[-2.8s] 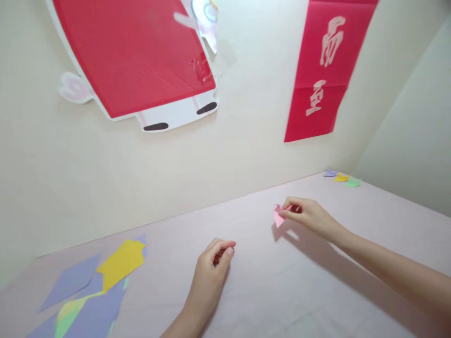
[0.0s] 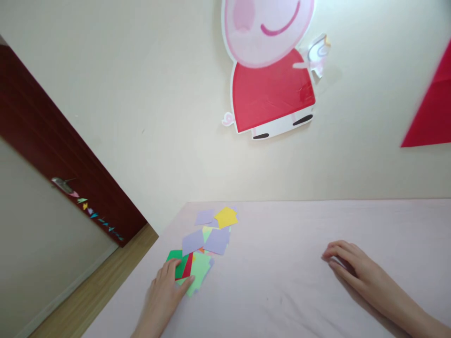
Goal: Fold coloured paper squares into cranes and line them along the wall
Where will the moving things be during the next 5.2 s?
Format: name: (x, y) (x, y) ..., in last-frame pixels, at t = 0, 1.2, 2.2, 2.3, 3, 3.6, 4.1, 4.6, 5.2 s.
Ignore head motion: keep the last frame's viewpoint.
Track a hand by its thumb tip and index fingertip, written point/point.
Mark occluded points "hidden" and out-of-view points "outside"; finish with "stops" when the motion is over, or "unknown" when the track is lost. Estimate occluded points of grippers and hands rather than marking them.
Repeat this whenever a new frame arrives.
orange paper square: (202, 250) (202, 250) hidden hidden (314, 254) (327, 272) (323, 273) stops
left hand: (190, 272)/(184, 262) (208, 253)/(204, 241) unknown
right hand: (329, 260)/(326, 262) (332, 256)/(330, 262) (335, 256)/(330, 260) (335, 256)/(331, 260) (335, 271)/(323, 268) (336, 266)/(334, 272) (326, 261)/(322, 263) stops

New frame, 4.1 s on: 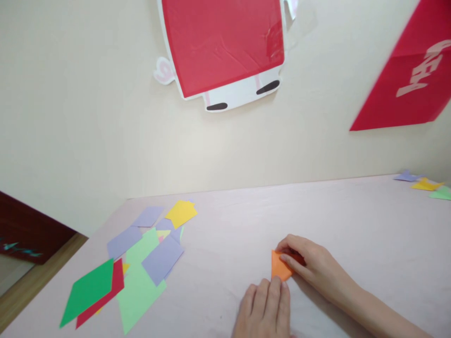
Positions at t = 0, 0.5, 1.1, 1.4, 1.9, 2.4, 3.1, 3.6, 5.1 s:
left hand: (301, 327)/(284, 286) (297, 324)/(284, 279) (310, 325)/(288, 280) (305, 324)/(289, 282) (310, 322)/(288, 281) (316, 321)/(292, 280) (298, 329)/(276, 292) (271, 319)/(264, 271) (273, 313)/(270, 272)
right hand: (284, 253)/(279, 256) (283, 253)/(279, 256) (284, 256)/(278, 257) (292, 270)/(278, 257) (300, 262)/(290, 241) (311, 250)/(300, 232) (301, 264)/(287, 245) (297, 272)/(286, 262) (285, 255)/(282, 257)

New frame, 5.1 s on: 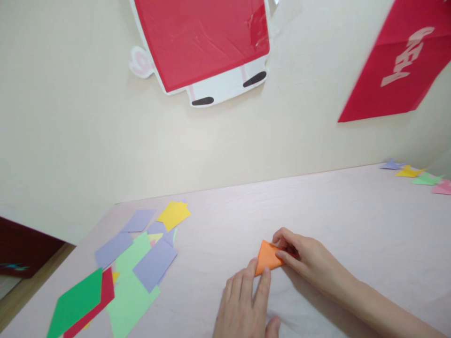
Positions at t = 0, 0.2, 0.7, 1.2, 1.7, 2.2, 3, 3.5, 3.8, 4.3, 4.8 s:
orange paper square: (268, 257) (268, 256) (269, 256) (270, 255) (270, 256) (273, 255) (271, 254) (269, 257) (269, 256) (268, 263) (277, 274)
left hand: (269, 309)/(266, 269) (273, 306)/(267, 267) (280, 309)/(272, 266) (281, 308)/(273, 266) (282, 308)/(274, 268) (282, 303)/(273, 268) (285, 306)/(278, 265) (270, 302)/(261, 275) (252, 309)/(249, 281) (260, 275)/(254, 236) (271, 296)/(275, 254)
right hand: (280, 250)/(277, 253) (281, 250)/(275, 255) (280, 250)/(272, 255) (278, 249)/(271, 253) (279, 249)/(271, 252) (281, 261)/(272, 253) (289, 255)/(274, 249) (284, 256)/(275, 249) (284, 259)/(274, 245) (283, 261)/(271, 253) (290, 258)/(291, 274)

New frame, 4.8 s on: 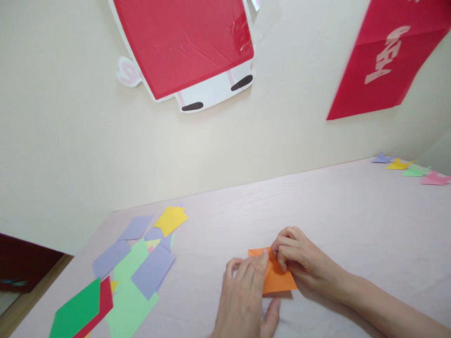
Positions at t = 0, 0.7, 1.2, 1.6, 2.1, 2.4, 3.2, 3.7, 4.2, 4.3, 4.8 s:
orange paper square: (273, 272) (269, 257) (263, 258) (263, 257) (262, 257) (262, 257) (266, 257) stops
left hand: (268, 295)/(270, 253) (263, 286)/(261, 253) (283, 319)/(266, 268) (282, 318)/(267, 265) (283, 318)/(267, 266) (288, 313)/(270, 265) (281, 312)/(268, 272) (282, 308)/(269, 272) (285, 303)/(264, 270) (281, 301)/(259, 270) (255, 276)/(253, 257)
right hand: (285, 256)/(286, 272) (269, 252)/(270, 257) (270, 249)/(266, 257) (271, 249)/(265, 257) (271, 249)/(265, 257) (272, 250)/(266, 257) (269, 259)/(264, 257) (289, 265)/(265, 254) (279, 263)/(264, 254) (278, 262)/(264, 254) (281, 266)/(274, 255)

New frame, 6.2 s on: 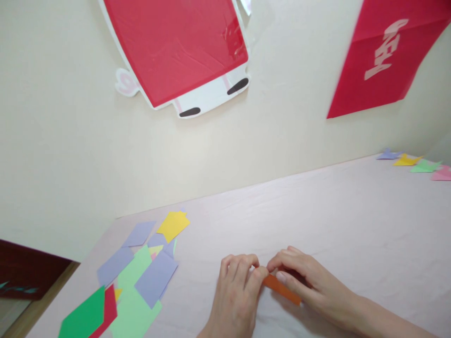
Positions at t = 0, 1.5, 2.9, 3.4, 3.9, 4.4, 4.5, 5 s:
orange paper square: (280, 286) (268, 274) (264, 263) (264, 264) (267, 263) (266, 263) (266, 262) (266, 266)
left hand: (258, 278)/(269, 274) (250, 298)/(265, 270) (267, 292)/(273, 276) (267, 293)/(273, 274) (290, 322)/(268, 279) (295, 323)/(272, 274) (296, 324)/(272, 273) (268, 325)/(248, 290)
right hand: (274, 273)/(269, 281) (281, 269)/(282, 277) (272, 252)/(266, 258) (274, 252)/(267, 260) (275, 266)/(268, 260) (289, 266)/(268, 260) (292, 265)/(267, 259) (279, 266)/(267, 261)

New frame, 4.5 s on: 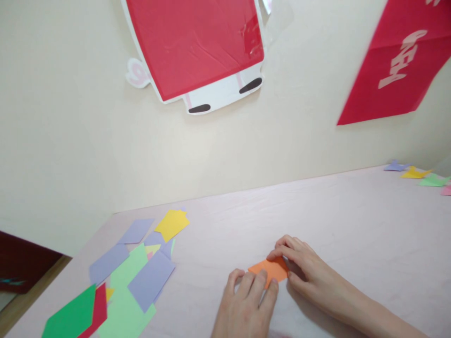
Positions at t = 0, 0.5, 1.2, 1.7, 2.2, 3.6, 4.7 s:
orange paper square: (269, 270) (269, 275) (267, 227) (261, 240) (260, 240) (262, 227) (266, 235)
left hand: outside/(275, 283) outside/(248, 299) (262, 228)/(260, 230) (255, 229)/(247, 220) (261, 233)/(248, 218) (263, 233)/(262, 242) (267, 238)/(276, 243)
right hand: (296, 275)/(270, 267) (282, 275)/(270, 269) (278, 224)/(276, 230) (274, 237)/(269, 226) (274, 234)/(269, 238) (277, 226)/(275, 235) (271, 242)/(267, 239)

